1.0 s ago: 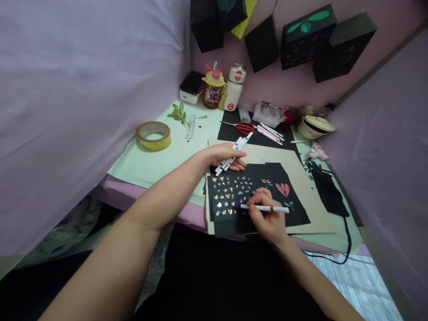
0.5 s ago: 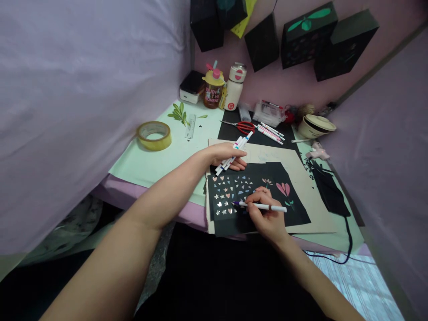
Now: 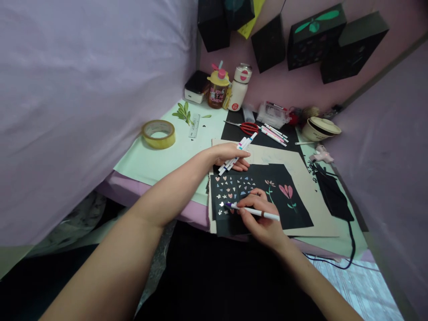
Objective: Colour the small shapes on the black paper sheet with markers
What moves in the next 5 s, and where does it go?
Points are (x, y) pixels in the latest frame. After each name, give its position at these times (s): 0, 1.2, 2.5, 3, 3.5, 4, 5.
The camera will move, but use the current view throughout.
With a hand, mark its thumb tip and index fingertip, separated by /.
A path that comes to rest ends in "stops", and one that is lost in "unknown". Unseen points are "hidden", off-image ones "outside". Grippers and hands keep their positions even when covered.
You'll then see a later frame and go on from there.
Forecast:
white marker with purple tip: (253, 211) (252, 211) (248, 186) stops
right hand: (241, 209)/(238, 210) (241, 208)/(237, 212) (241, 184)/(237, 187) stops

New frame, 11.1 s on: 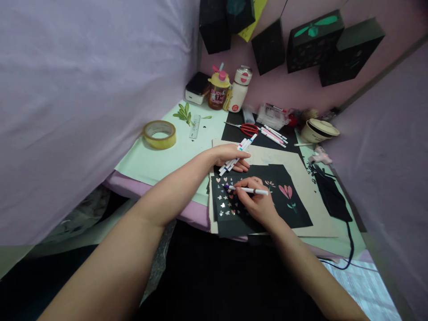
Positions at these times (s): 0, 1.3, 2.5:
white marker with purple tip: (247, 190) (246, 188) (251, 179)
right hand: (237, 187)/(235, 190) (238, 186)/(235, 189) (258, 182)/(247, 171)

